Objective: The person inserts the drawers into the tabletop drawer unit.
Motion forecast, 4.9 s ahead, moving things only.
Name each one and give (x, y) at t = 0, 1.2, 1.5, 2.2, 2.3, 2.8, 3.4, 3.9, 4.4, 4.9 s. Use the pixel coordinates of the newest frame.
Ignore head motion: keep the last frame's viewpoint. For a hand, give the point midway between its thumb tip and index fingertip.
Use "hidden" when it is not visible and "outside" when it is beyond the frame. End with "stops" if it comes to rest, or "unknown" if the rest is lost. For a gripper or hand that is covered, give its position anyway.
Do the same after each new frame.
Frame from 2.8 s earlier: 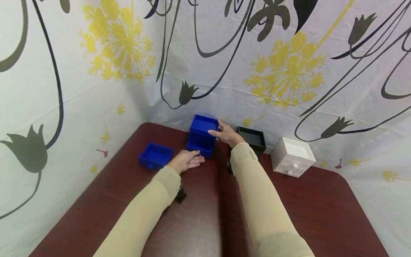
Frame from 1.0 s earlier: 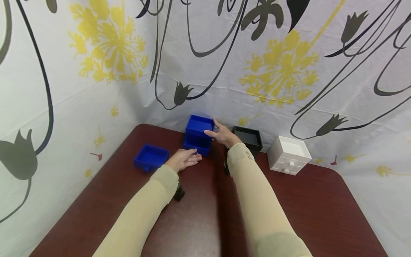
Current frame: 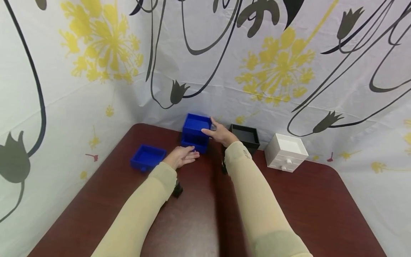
blue plastic drawer: (148, 158) (148, 158) (148, 158) (148, 158) (148, 158) (148, 158) (148, 158) (149, 157) (152, 155) (174, 151)
left hand: (197, 147) (198, 146) (198, 145) (195, 158) (192, 160) (167, 176) (147, 169) (152, 167) (154, 162) (178, 160)

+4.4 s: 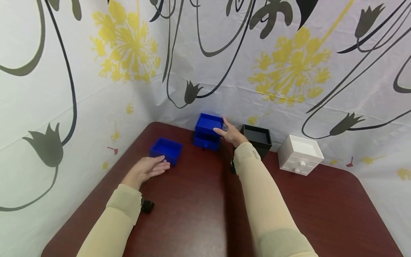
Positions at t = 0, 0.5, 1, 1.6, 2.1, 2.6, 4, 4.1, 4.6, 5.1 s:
blue plastic drawer: (166, 151) (187, 149) (198, 146) (203, 145) stops
left hand: (168, 158) (190, 157) (202, 155) (207, 153) (209, 153) stops

